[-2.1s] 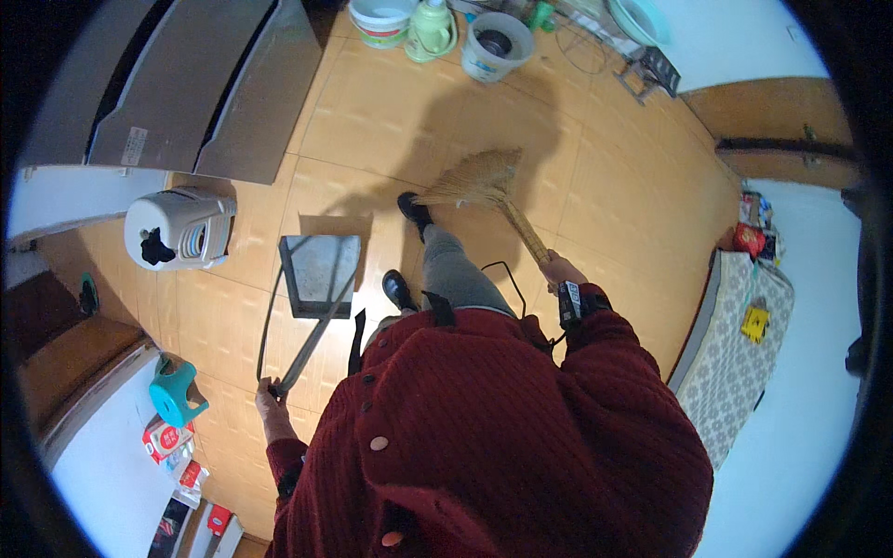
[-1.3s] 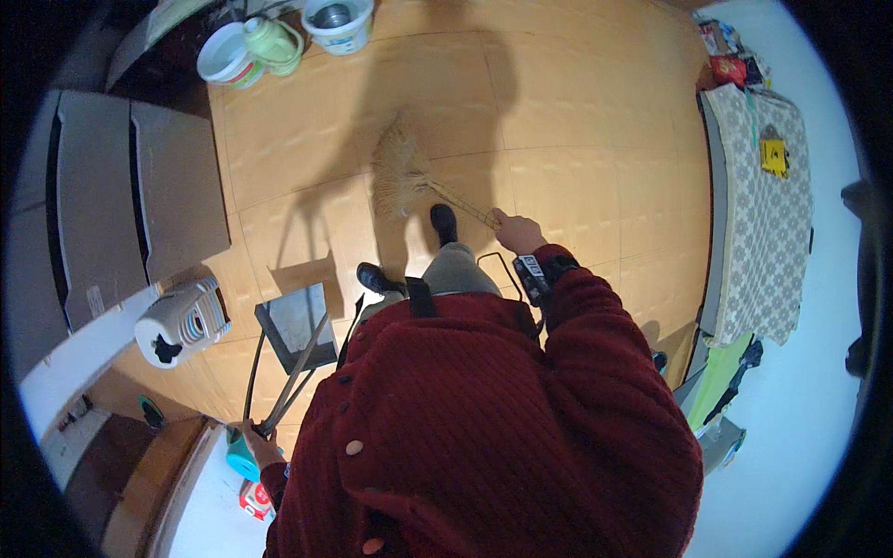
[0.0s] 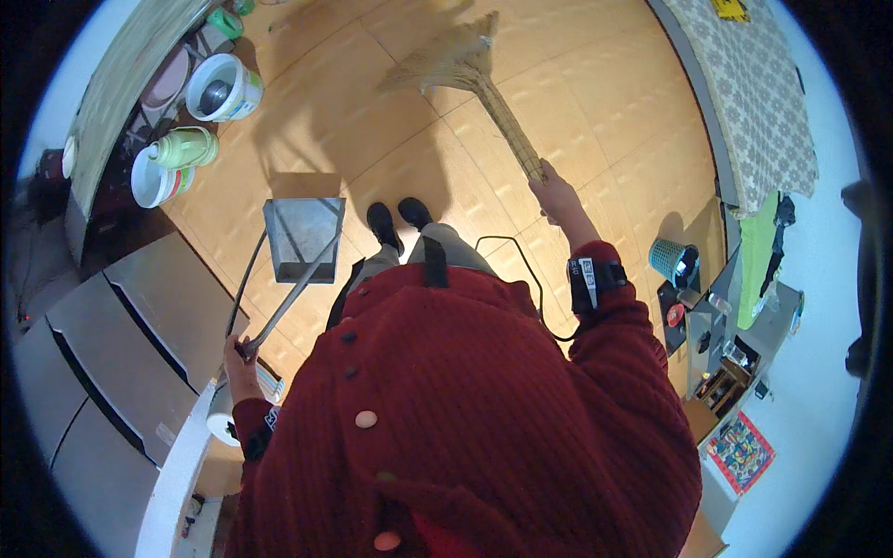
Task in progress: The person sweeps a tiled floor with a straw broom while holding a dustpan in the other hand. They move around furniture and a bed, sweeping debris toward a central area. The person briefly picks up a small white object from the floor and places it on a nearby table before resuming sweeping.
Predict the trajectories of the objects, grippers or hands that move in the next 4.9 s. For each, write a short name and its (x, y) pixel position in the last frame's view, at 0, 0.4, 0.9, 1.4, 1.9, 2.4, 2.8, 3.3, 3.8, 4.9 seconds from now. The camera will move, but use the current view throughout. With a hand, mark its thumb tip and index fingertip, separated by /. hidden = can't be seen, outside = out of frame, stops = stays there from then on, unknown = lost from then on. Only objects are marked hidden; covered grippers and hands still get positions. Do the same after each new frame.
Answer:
straw broom: (481, 84) (498, 104) (499, 42) (519, 28) (328, 9) (322, 9) (253, 4) outside outside outside
long-handled metal dustpan: (303, 244) (309, 217) (316, 157) (322, 138) (299, 119) (276, 124) (266, 125) (272, 129) (279, 111) (277, 107)
left hand: (230, 336)/(235, 339) (227, 278)/(229, 283) (214, 256)/(219, 266) (222, 241)/(225, 250) (245, 209)/(245, 215) (240, 216)/(241, 225) (242, 224)/(243, 231) (247, 220)/(249, 227) (247, 201)/(249, 207) (246, 182)/(246, 187)
right hand: (533, 183)/(543, 164) (535, 201)/(547, 185) (562, 124)/(563, 106) (590, 82)/(585, 65) (419, 21)/(409, 13) (391, 12)/(388, 6) outside outside outside (474, 19)/(482, 7)

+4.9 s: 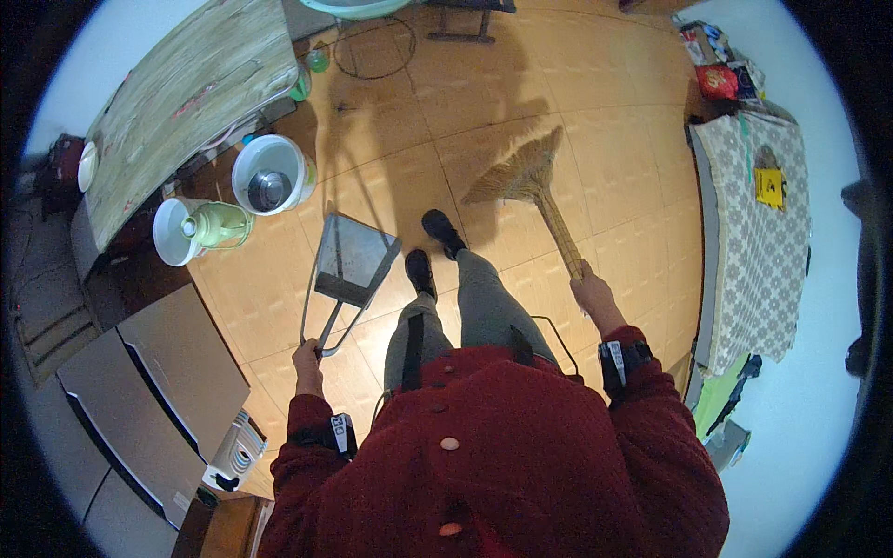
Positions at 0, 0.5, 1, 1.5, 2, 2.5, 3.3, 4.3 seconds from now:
straw broom: (541, 197) (406, 182) (416, 146) (318, 108) (353, 101) (341, 126) (334, 257) (325, 205)
long-handled metal dustpan: (353, 264) (348, 270) (341, 283) (337, 275) (338, 274) (337, 277) (327, 331) (319, 328)
left hand: (314, 341)/(314, 346) (313, 353)/(313, 357) (312, 373)/(313, 377) (313, 382)/(311, 387) (320, 386)/(317, 391) (315, 386)/(312, 389) (356, 420)/(358, 420) (341, 412)/(345, 414)
right hand: (573, 279)/(583, 258) (490, 247)/(488, 221) (527, 195)/(520, 169) (408, 62)/(403, 59) (439, 66)/(443, 62) (429, 126)/(435, 121) (429, 243)/(429, 226) (423, 196)/(434, 184)

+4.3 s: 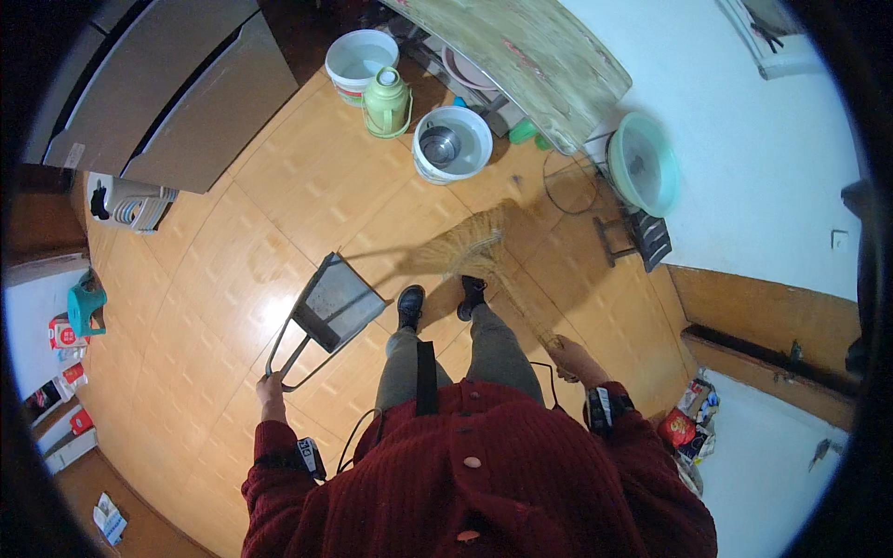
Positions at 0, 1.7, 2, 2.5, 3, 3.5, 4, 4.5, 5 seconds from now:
straw broom: (494, 276) (557, 185) (545, 188) (531, 198) (522, 202) (518, 203) (518, 193) (533, 192) (537, 192)
long-handled metal dustpan: (336, 306) (359, 269) (357, 255) (366, 214) stops
light green thermos flask: (386, 102) (386, 102) (386, 102) (386, 102) (386, 102) (375, 102) (366, 100) outside outside
left hand: (278, 373)/(278, 379) (289, 328)/(267, 331) (330, 238)/(318, 233) (371, 148)/(369, 147) (368, 153)/(369, 145) (380, 142)/(375, 142) (360, 89)/(350, 91) outside outside
right hand: (554, 349)/(557, 348) (626, 242)/(632, 231) (615, 241)/(622, 230) (603, 263)/(610, 254) (601, 257)/(606, 250) (590, 278)/(600, 269) (570, 279)/(579, 272) (562, 271)/(574, 265) (559, 279)/(567, 277)

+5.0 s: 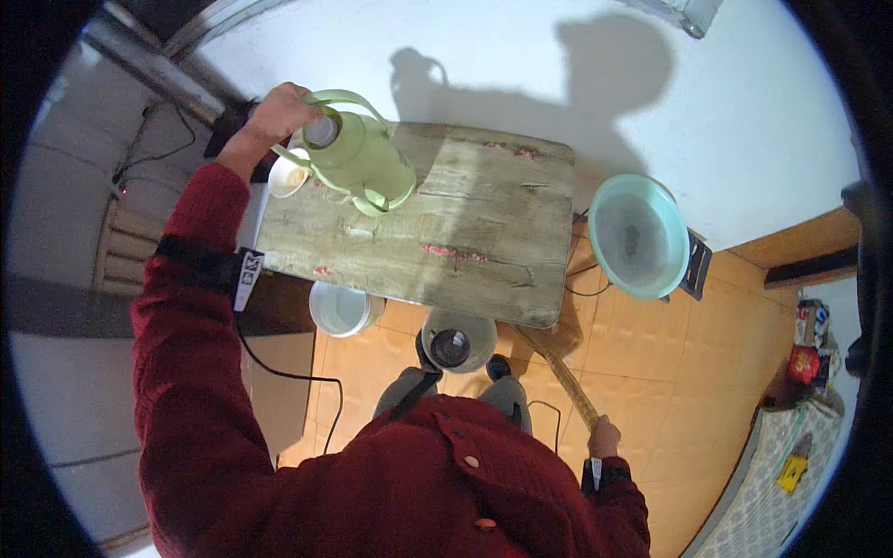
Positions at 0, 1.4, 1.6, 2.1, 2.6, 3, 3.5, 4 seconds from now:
straw broom: (553, 360) (543, 394) (548, 407) (493, 428) (394, 448) (368, 429) (357, 375) (365, 382)
long-handled metal dustpan: (434, 425) (434, 425) (434, 425) (435, 468) stops
light green thermos flask: (357, 159) (402, 143) stops
left hand: (314, 115)/(308, 116) (338, 349)/(329, 330) (347, 446)/(341, 437) (402, 541)/(397, 539) (408, 546)/(404, 546) (413, 540)/(415, 542) stops
right hand: (596, 433)/(602, 428) (630, 455)/(635, 446) (632, 435)/(636, 428) (579, 421)/(581, 412) (476, 439)/(475, 429) (440, 442)/(458, 439) (416, 387)/(431, 386) (422, 390)/(435, 396)

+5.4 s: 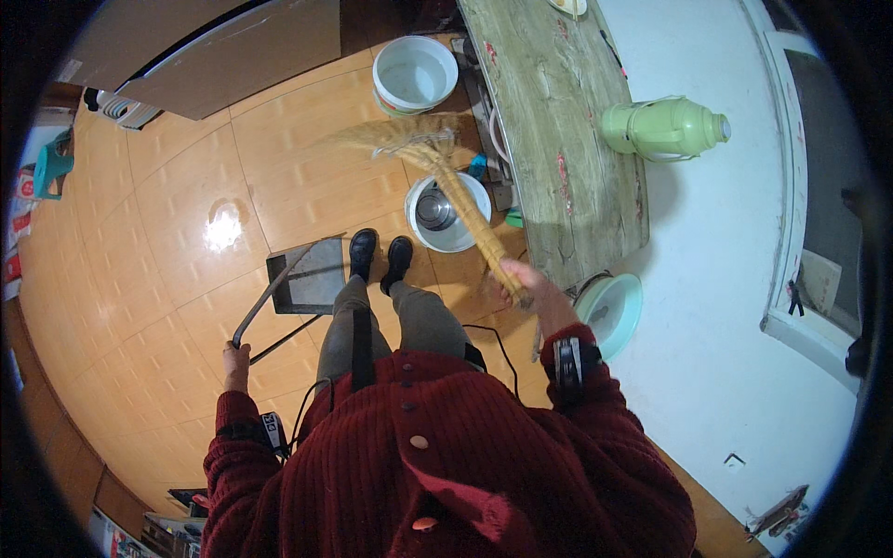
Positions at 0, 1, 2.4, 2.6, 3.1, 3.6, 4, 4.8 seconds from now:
straw broom: (442, 169) (419, 186) (386, 211) (360, 222) (355, 280) (346, 273) (385, 312) (321, 316)
long-handled metal dustpan: (306, 276) (304, 277) (271, 323) (261, 331) (244, 344) (251, 353) (254, 361) (228, 362)
left hand: (245, 345)/(237, 346) (240, 344)/(235, 346) (204, 424)/(207, 430) (204, 428)/(209, 437) (203, 437)/(206, 439) (195, 445)/(199, 445) (193, 449)/(195, 449) (197, 434)/(199, 437)
right hand: (503, 259)/(495, 273) (476, 258)/(455, 277) (432, 262)/(421, 285) (422, 290)/(413, 313) (393, 337)/(392, 350) (390, 337)/(394, 344) (436, 374)/(436, 383) (368, 376)/(378, 381)

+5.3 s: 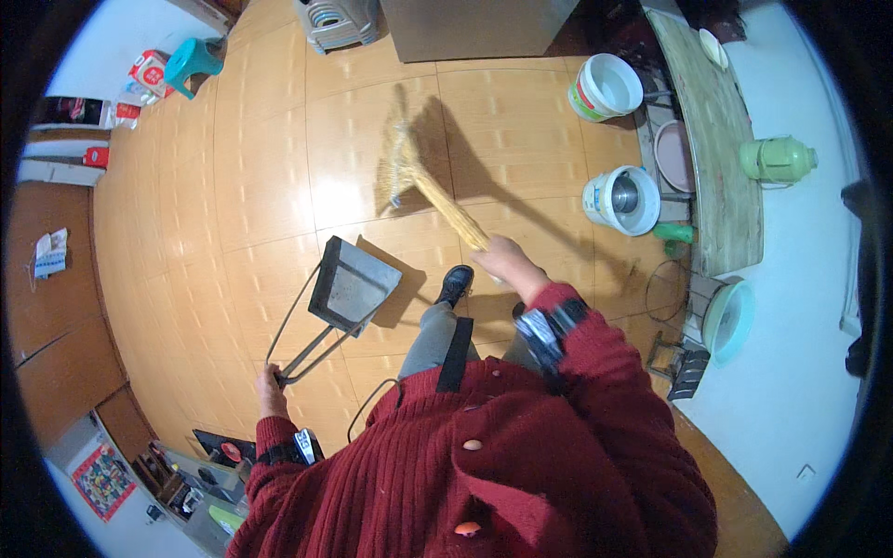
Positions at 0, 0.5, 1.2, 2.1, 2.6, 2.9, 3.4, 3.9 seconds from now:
straw broom: (421, 179) (472, 227) (540, 442) (535, 526) outside (329, 554) (375, 553) outside
long-handled metal dustpan: (350, 287) (366, 300) (384, 337) (424, 417) (403, 416) (394, 422) (394, 421) (386, 428)
left hand: (273, 364)/(273, 371) (271, 356)/(269, 361) (257, 364)/(252, 366) (213, 391)/(205, 397) (283, 348)/(273, 340) (300, 355)/(294, 335) (308, 353)/(297, 343) (316, 365)/(300, 354)
right hand: (477, 255)/(486, 254) (512, 294)/(518, 301) (513, 497)/(506, 504) outside outside (272, 546)/(265, 543) (349, 544)/(343, 541) (275, 541)/(271, 539)

